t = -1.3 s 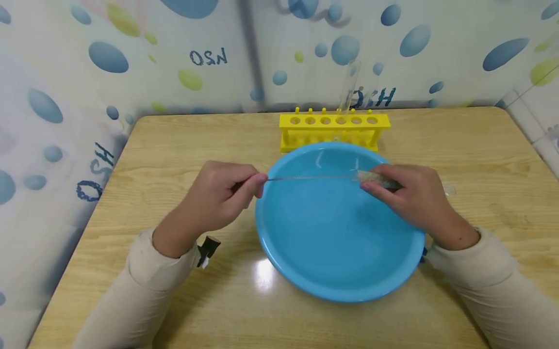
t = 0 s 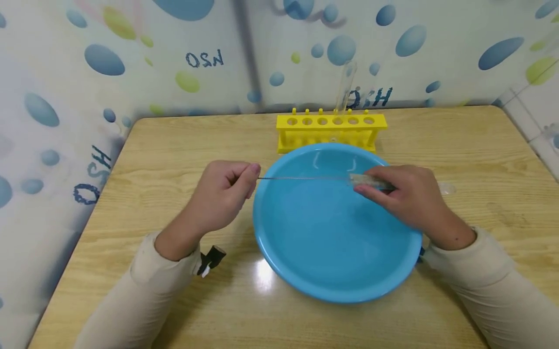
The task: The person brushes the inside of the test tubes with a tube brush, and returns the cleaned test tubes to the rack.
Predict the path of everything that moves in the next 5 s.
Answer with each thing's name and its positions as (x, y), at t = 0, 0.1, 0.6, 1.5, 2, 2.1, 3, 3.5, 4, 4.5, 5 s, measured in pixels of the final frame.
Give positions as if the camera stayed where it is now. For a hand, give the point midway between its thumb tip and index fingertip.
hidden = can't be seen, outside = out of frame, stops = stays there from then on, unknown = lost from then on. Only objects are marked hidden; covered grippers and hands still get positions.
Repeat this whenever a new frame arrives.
wire tube brush with pale bristles: (325, 178) (324, 180) (327, 176) (317, 174) (312, 173) (311, 172) (283, 167) (271, 163) (265, 160) (291, 167) (314, 172)
left hand: (247, 183) (244, 184) (254, 184) (236, 176) (231, 174) (228, 173) (200, 167) (182, 160) (184, 158) (213, 169) (243, 180)

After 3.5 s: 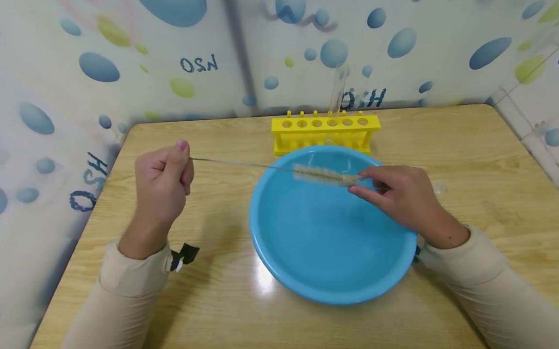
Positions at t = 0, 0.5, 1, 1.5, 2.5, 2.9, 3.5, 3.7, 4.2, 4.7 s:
wire tube brush with pale bristles: (266, 167) (261, 163) (286, 170) (309, 174) (350, 185) (358, 190) stops
left hand: (177, 165) (179, 164) (209, 174) (238, 184) (293, 199) (298, 206) (300, 196) stops

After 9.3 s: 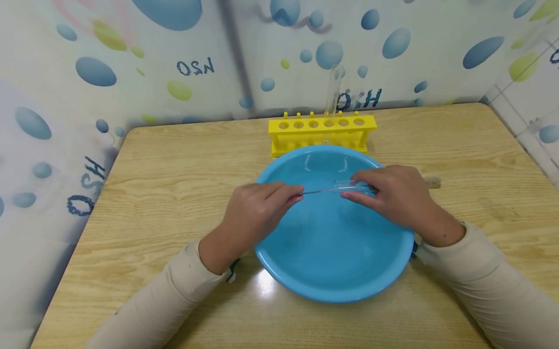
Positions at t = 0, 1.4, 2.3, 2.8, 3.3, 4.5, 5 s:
left hand: (297, 197) (296, 201) (292, 214) (285, 212) (283, 213) stops

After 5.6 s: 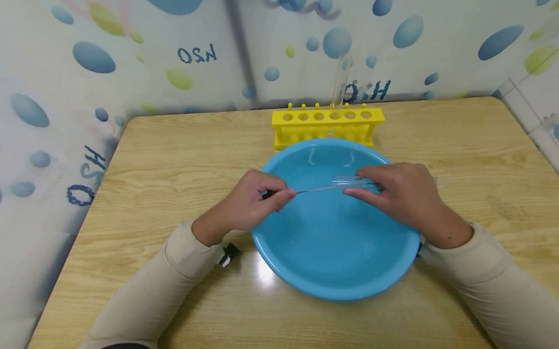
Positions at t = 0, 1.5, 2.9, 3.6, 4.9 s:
wire tube brush with pale bristles: (345, 186) (332, 179) (321, 178) (311, 176) (333, 178)
left hand: (280, 203) (258, 183) (251, 185) (240, 178) (264, 189)

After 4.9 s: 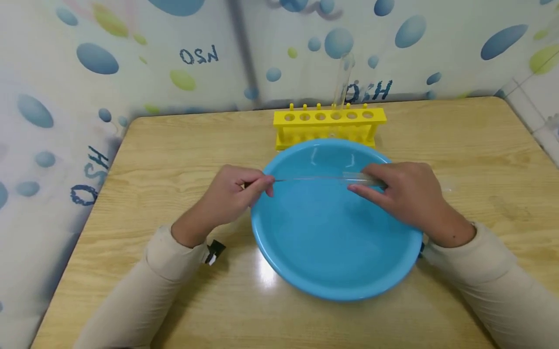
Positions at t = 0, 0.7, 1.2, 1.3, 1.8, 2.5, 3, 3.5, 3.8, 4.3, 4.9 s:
wire tube brush with pale bristles: (335, 178) (357, 182) (362, 184) (361, 184) (361, 180) stops
left hand: (266, 189) (297, 197) (303, 201) (300, 199) (291, 192) (294, 184) (296, 187) (298, 192) (298, 190) stops

